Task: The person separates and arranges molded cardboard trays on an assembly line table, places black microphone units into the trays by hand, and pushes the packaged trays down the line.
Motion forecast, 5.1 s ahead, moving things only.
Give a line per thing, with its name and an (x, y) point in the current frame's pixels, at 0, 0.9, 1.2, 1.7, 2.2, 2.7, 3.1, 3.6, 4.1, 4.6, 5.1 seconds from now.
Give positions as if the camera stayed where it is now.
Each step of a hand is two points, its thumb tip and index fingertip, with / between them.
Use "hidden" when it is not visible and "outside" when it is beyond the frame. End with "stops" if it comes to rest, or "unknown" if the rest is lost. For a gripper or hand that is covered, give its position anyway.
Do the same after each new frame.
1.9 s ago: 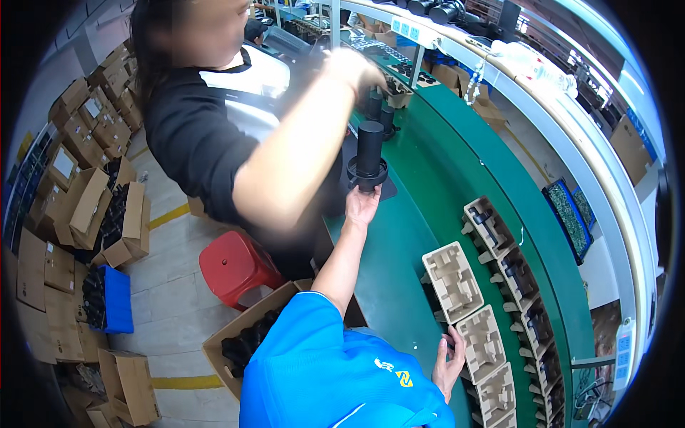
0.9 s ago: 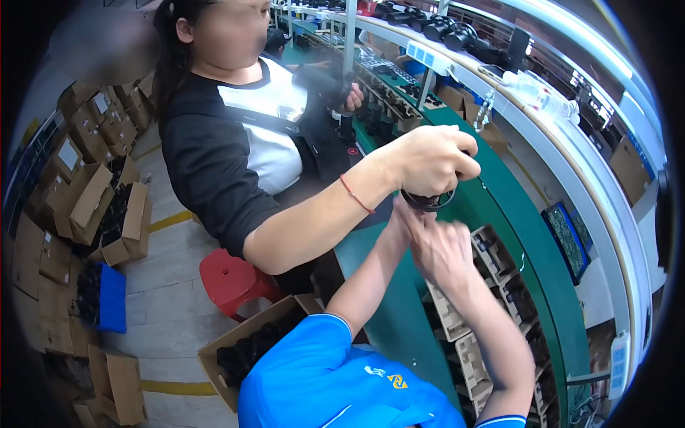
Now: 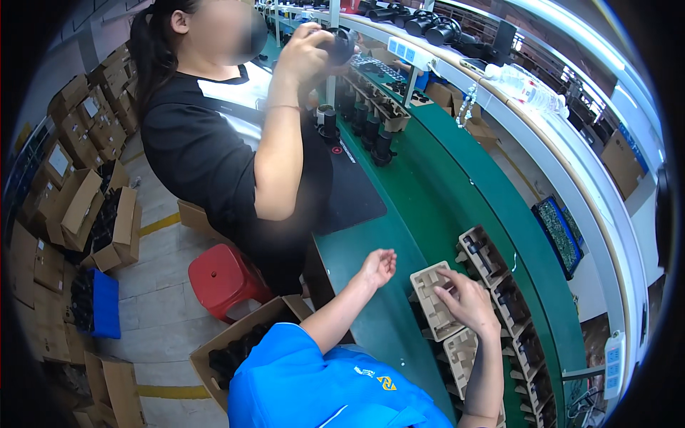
black microphone with ring mount: (383, 148) (383, 148) (383, 148) (383, 148) (380, 134) (396, 161) (484, 247) (507, 356) (484, 393) (488, 398) (491, 396)
left hand: (387, 249)/(392, 249) (388, 271)/(394, 272) (384, 254)/(388, 256) (402, 159)/(401, 142) (395, 150)/(393, 138) (395, 166)/(396, 153) (456, 275)/(456, 254) (482, 303)/(490, 295) (506, 345)/(496, 358) (500, 347)/(500, 359) (499, 342)/(495, 362)
right hand: (437, 290)/(443, 273) (428, 325)/(442, 315) (416, 330)/(431, 312) (409, 339)/(417, 323) (417, 322)/(426, 306) (420, 315)/(428, 300) (446, 282)/(446, 271) (511, 385)/(475, 360) (484, 421)/(483, 403) (470, 426)/(501, 416) (475, 422)/(509, 414)

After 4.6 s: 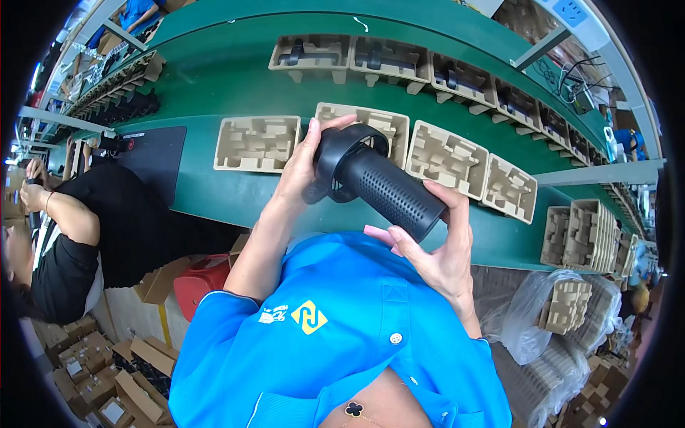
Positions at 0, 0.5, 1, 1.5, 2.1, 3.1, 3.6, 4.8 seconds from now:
black microphone with ring mount: (372, 180) (378, 172) (377, 171) (384, 171) (382, 162) (387, 164) (373, 155) (253, 149)
left hand: (313, 116)/(354, 118) (314, 111)/(355, 126) (314, 122)/(347, 131) (324, 135)/(353, 149) (344, 140)/(346, 109) (350, 120)/(366, 103) (300, 112)/(330, 85) (230, 143)/(215, 151)
right hand: (391, 231)/(430, 182) (396, 220)/(439, 171) (401, 211)/(429, 163) (415, 176)/(435, 164) (441, 165)/(411, 193) (395, 182)/(377, 218) (401, 209)/(433, 174) (313, 148)/(319, 137)

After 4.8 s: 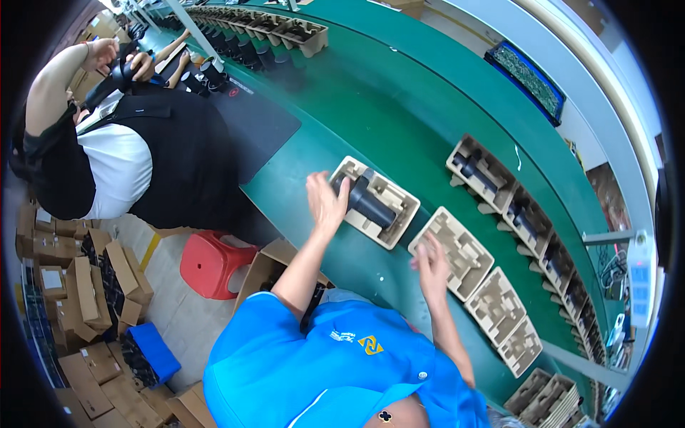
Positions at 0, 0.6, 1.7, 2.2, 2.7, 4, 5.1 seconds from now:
black microphone with ring mount: (365, 202) (364, 122) (454, 148) stops
black microphone with ring mount: (283, 61) (283, 61) (326, 64) (487, 237) (480, 331) (449, 340) (446, 252)
molded cardboard tray: (372, 202) (368, 122) (458, 148) stops
molded cardboard tray: (454, 251) (452, 254) (457, 260) (477, 275) stops
left hand: (347, 180)/(325, 173) (359, 130)/(350, 131) (325, 67)/(315, 58) (422, 247)/(432, 233) (484, 338)/(500, 294) (432, 273)/(453, 271) (426, 262)/(415, 259)
right hand: (420, 246)/(426, 234) (449, 288)/(458, 280) (470, 279)/(477, 270) (455, 253)/(480, 236) (450, 339)/(489, 322) (438, 374)/(441, 384) (471, 266)/(469, 266)

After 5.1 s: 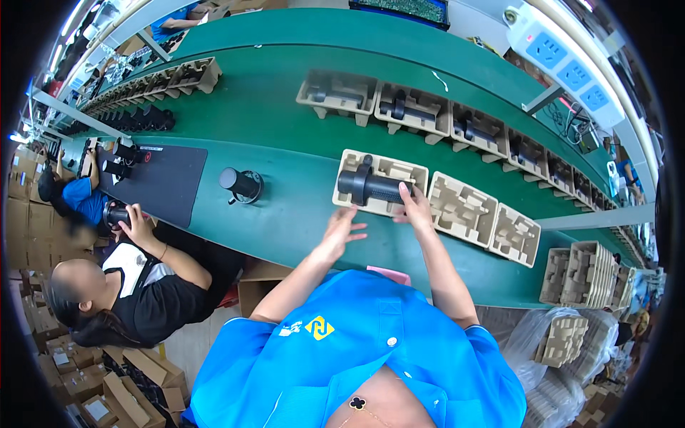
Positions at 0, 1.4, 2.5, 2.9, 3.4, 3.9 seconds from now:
black microphone with ring mount: (371, 186) (277, 100) (284, 92) stops
black microphone with ring mount: (242, 185) (242, 185) (390, 206) (437, 224) (423, 215) (413, 219)
molded cardboard tray: (381, 184) (273, 91) (286, 91) stops
molded cardboard tray: (462, 210) (367, 197) (338, 210) stops
left hand: (356, 204)/(351, 209) (258, 101)/(256, 103) (359, 186)/(315, 125) (390, 221)/(397, 222) (399, 226)/(386, 203) (385, 234)/(378, 177)
right hand: (400, 184)/(406, 188) (352, 235)/(352, 225) (406, 179)/(425, 150) (489, 195)/(468, 188) (470, 204)/(455, 198) (449, 238)/(462, 201)

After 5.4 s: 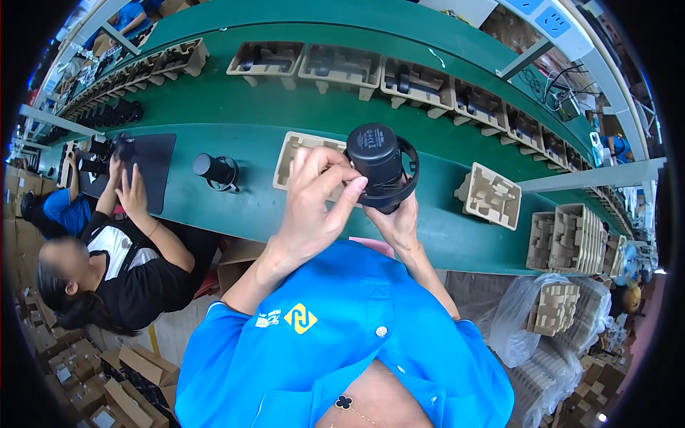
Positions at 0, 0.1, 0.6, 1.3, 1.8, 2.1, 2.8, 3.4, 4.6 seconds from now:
black microphone with ring mount: (381, 168) (381, 167) (368, 162) (336, 184) (331, 177) (329, 174) (289, 162) (291, 160) (218, 69)
molded cardboard tray: (302, 160) (302, 160) (302, 160) (302, 160) (302, 160) (302, 160) (302, 160) (278, 145) (218, 67)
molded cardboard tray: (492, 196) (492, 196) (492, 196) (492, 196) (492, 196) (492, 196) (492, 196) (492, 196) (303, 159)
left hand: (358, 183)/(356, 180) (362, 184)/(358, 181) (330, 163)/(330, 163) (303, 197)/(305, 137) (312, 188)/(299, 128) (268, 141)/(288, 123) (247, 157)/(246, 153) (290, 176)/(294, 182) (167, 113)/(171, 107)
right hand: (363, 201)/(387, 170) (365, 200)/(389, 169) (360, 199)/(385, 174) (373, 216)/(369, 181) (355, 213)/(377, 170) (344, 211)/(373, 179) (308, 180)/(319, 153) (323, 161)/(331, 135) (297, 162)/(302, 152)

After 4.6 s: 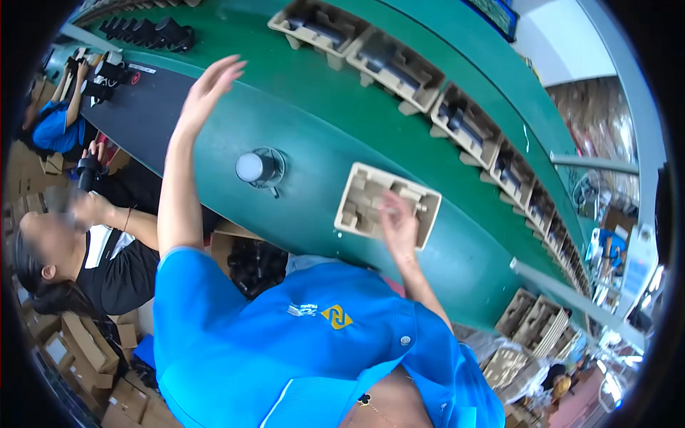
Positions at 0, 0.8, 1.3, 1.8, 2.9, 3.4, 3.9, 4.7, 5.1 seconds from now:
black microphone with ring mount: (260, 168) (260, 168) (356, 107) (326, 129) (345, 195) (232, 27) (250, 31) hidden hidden
molded cardboard tray: (387, 207) (394, 212) (394, 212) (394, 212) (352, 195) (235, 21) (253, 27) hidden hidden
stack of molded cardboard trays: (544, 326) (544, 326) (544, 326) (544, 326) (544, 326) (544, 326) (544, 326) (526, 309) (531, 317)
left hand: (233, 71)/(235, 56) (307, 175)/(273, 156) (348, 128)/(325, 105) (339, 159)/(308, 126) (325, 206)/(310, 202) (208, 29)/(201, 32) (233, 24)/(239, 29) (513, 301)/(514, 289) (535, 337)/(533, 321)
right hand: (380, 207)/(386, 193) (341, 224)/(347, 196) (350, 139)/(371, 103) (341, 160)/(331, 137) (393, 203)/(396, 194) (323, 180)/(326, 165) (404, 243)/(410, 238) (541, 353)/(534, 356) (539, 351)/(533, 348)

